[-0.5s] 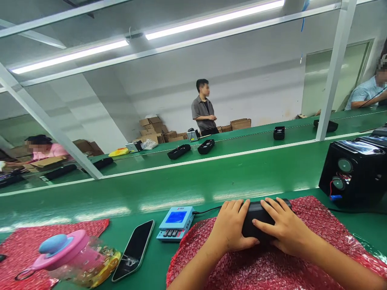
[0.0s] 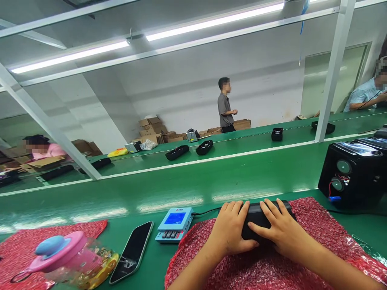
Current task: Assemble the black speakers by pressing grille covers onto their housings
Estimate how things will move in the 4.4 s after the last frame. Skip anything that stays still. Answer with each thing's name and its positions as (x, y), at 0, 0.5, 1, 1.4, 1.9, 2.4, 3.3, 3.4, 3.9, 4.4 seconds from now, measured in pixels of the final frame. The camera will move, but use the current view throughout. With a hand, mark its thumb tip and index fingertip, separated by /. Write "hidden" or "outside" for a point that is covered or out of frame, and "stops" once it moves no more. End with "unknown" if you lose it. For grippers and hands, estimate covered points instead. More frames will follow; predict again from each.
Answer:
right hand: (262, 236)/(247, 224) (263, 235)/(246, 224) (271, 236)/(246, 224) (272, 237)/(246, 224) (277, 242)/(247, 225) (279, 243)/(246, 225) (271, 243)/(246, 225) (275, 243)/(246, 225) (268, 236)/(251, 224) (266, 241)/(254, 224)

